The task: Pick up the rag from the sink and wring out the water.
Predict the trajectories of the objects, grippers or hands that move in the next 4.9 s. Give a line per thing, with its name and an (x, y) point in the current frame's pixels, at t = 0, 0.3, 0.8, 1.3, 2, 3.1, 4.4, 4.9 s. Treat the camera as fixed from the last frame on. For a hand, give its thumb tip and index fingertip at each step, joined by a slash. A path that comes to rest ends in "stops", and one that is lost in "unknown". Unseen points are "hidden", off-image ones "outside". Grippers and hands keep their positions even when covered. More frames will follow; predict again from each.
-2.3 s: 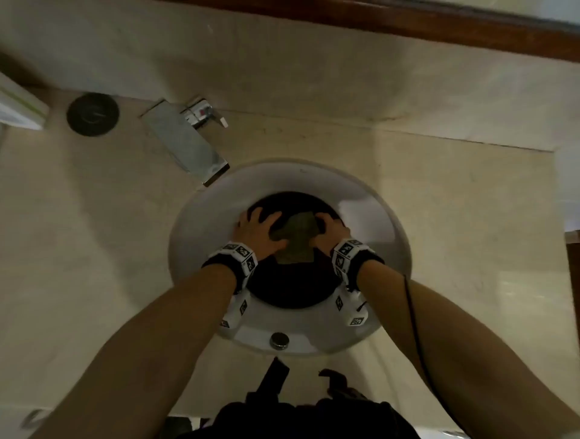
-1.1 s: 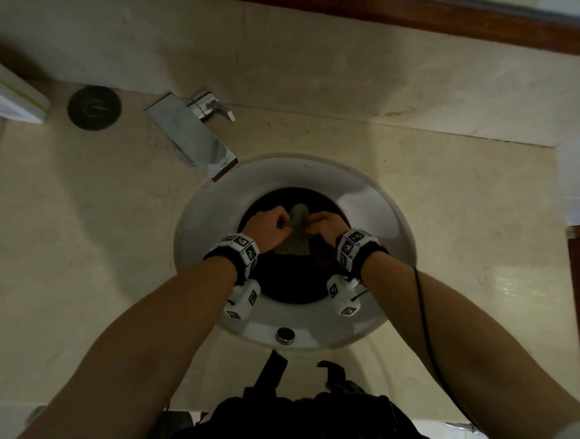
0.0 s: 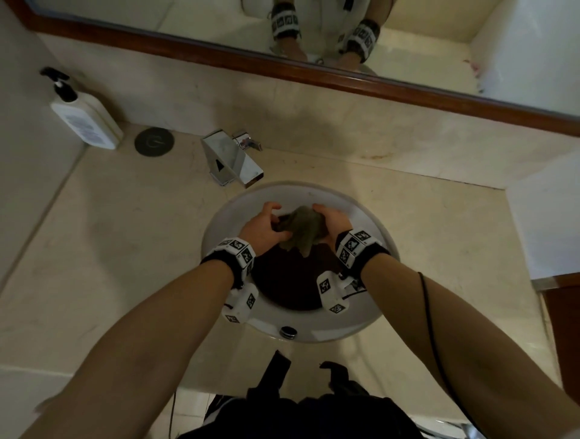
olive-gray rag: (302, 229) (315, 225) (319, 221) (308, 226) (288, 242) (128, 197) (100, 106) (88, 100)
left hand: (292, 234)/(281, 208) (297, 222)/(286, 213) (311, 203)/(299, 196) (293, 220)/(298, 204) (273, 227)/(269, 229) (108, 167)/(110, 173) (68, 101)/(59, 68) (69, 111)/(62, 68)
right hand: (310, 203)/(311, 210) (320, 206)/(316, 211) (335, 191)/(323, 204) (322, 200)/(315, 209) (297, 220)/(291, 224) (135, 182)/(146, 175) (108, 95)/(103, 98) (96, 84)/(79, 90)

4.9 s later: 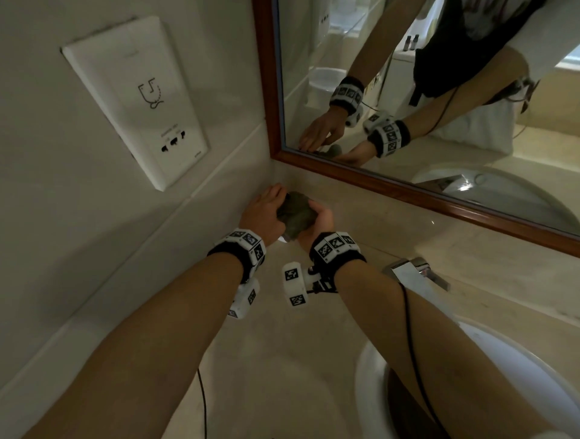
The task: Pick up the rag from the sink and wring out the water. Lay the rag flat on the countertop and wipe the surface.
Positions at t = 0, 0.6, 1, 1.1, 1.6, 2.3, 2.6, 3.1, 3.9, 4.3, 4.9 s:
olive-gray rag: (295, 215) (294, 212) (294, 213) (294, 213) (309, 223) (334, 273) (335, 284) (334, 295) (318, 306) (308, 327) (311, 325)
left hand: (277, 219)/(283, 186) (275, 219)/(283, 185) (274, 220)/(284, 186) (274, 221)/(283, 187) (286, 236)/(281, 189) (322, 286)/(327, 261) (323, 281)/(329, 275) (333, 280)/(340, 289) (304, 271)/(308, 274) (263, 277)/(265, 277) (287, 299)/(288, 281)
right hand: (305, 202)/(290, 205) (304, 199)/(289, 202) (303, 202)/(289, 203) (303, 202)/(290, 204) (323, 211)/(310, 210) (357, 253)/(331, 255) (354, 274)/(334, 266) (350, 286)/(339, 281) (337, 309)/(333, 306) (347, 324)/(349, 329) (341, 317)/(346, 303)

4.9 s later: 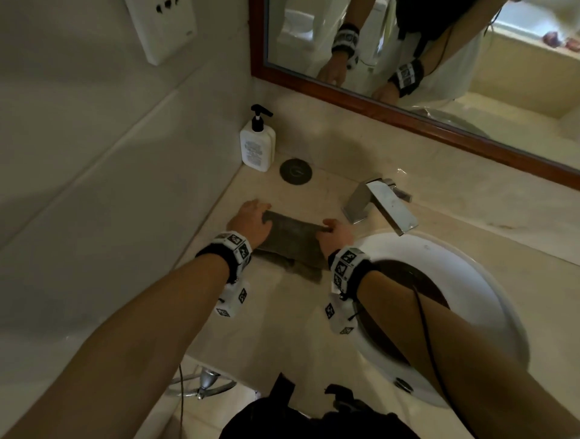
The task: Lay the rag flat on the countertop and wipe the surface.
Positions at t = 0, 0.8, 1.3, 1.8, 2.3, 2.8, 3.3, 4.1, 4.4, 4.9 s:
olive-gray rag: (292, 242) (296, 218) (299, 236) (289, 261) (273, 221) (271, 198) (292, 216) (307, 194) (304, 197) (305, 187)
left hand: (270, 219)/(269, 204) (292, 218)/(293, 198) (294, 240)/(293, 216) (286, 263)/(282, 241) (268, 221)/(267, 201) (267, 199)/(266, 180) (291, 217)/(289, 195) (307, 198)/(306, 177) (302, 202)/(293, 177) (303, 193)/(297, 170)
right hand: (319, 232)/(323, 221) (302, 225)/(308, 206) (302, 243)/(309, 223) (292, 272)/(295, 248) (274, 231)/(280, 210) (273, 205)/(278, 189) (293, 222)/(301, 207) (309, 198)/(318, 183) (304, 201)/(317, 186) (305, 192)/(315, 173)

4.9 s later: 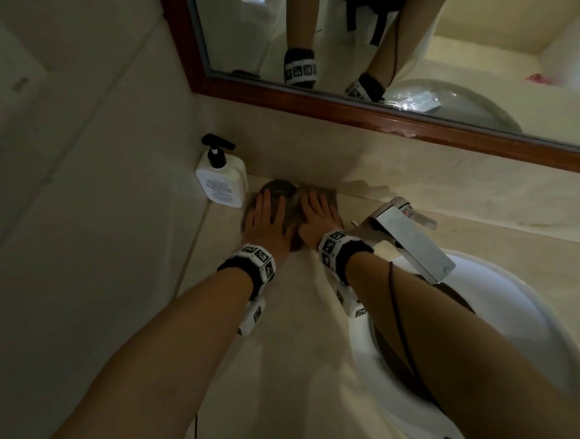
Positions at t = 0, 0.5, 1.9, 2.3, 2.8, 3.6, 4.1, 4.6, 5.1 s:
olive-gray rag: (294, 215) (294, 229) (300, 257) (253, 275) (281, 334) (297, 280) (264, 273) (296, 324) (313, 303)
left hand: (294, 225)/(281, 195) (295, 234)/(281, 204) (301, 260)/(292, 228) (253, 278)/(237, 246) (282, 335)/(260, 299) (293, 278)/(283, 248) (260, 272)/(249, 243) (291, 326)/(278, 294) (314, 305)/(304, 272)
right hand: (296, 223)/(303, 194) (299, 239)/(307, 216) (301, 278)/(316, 247) (258, 293)/(264, 260) (289, 358)/(293, 316) (303, 296)/(312, 263) (267, 285)/(270, 255) (303, 337)/(304, 301) (320, 318)/(328, 279)

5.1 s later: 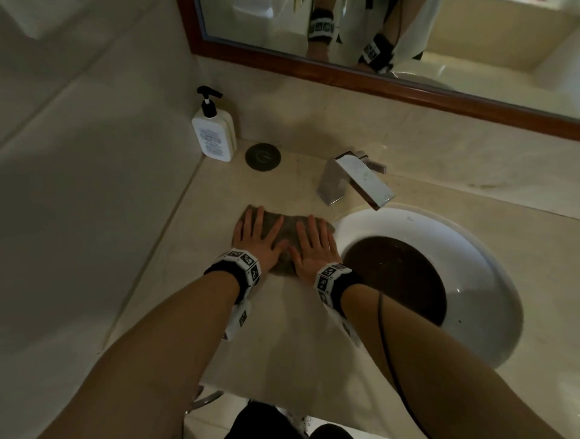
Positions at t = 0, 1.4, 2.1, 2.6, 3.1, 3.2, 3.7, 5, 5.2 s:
olive-gray rag: (285, 239) (228, 281) (229, 265) (217, 237) (210, 275) (219, 283) (267, 286) (288, 301) (285, 310)
left hand: (285, 241)/(279, 215) (224, 284)/(210, 257) (226, 265)/(216, 239) (213, 236)/(204, 212) (207, 276)/(190, 252) (214, 284)/(199, 259) (268, 283)/(257, 253) (293, 298)/(282, 266) (290, 309)/(278, 276)
right hand: (288, 247)/(299, 223) (230, 290)/(233, 260) (229, 275)/(233, 247) (218, 242)/(225, 218) (215, 278)/(215, 251) (222, 288)/(223, 259) (269, 299)/(278, 266) (293, 311)/(304, 279) (294, 322)/(301, 289)

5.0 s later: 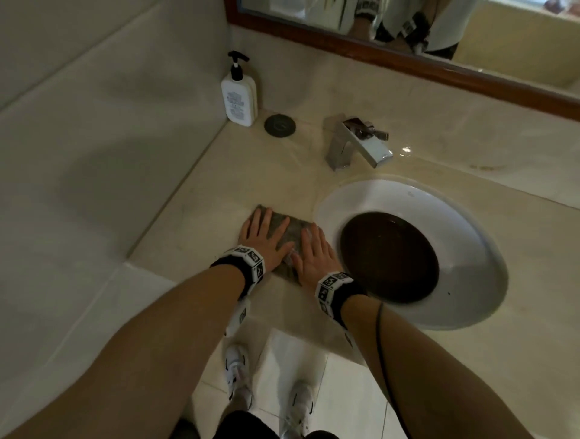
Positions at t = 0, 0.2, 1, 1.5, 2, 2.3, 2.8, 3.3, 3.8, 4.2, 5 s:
olive-gray rag: (288, 244) (285, 252) (243, 213) (210, 229) (226, 267) (252, 260) (240, 228) (203, 239) (219, 267) (261, 267) (275, 226)
left hand: (292, 242)/(286, 215) (289, 250)/(282, 223) (241, 211)/(236, 188) (207, 228)/(198, 204) (223, 263)/(212, 238) (250, 260)/(241, 232) (239, 228)/(234, 204) (200, 241)/(191, 217) (216, 268)/(205, 241) (263, 267)/(251, 238) (269, 226)/(266, 204)
right hand: (291, 251)/(304, 228) (290, 260)/(300, 235) (242, 218)/(251, 197) (210, 233)/(217, 210) (228, 273)/(230, 247) (253, 268)/(257, 242) (241, 234)/(248, 211) (203, 246)/(209, 221) (219, 276)/(221, 248) (261, 275)/(269, 245) (279, 236)/(287, 213)

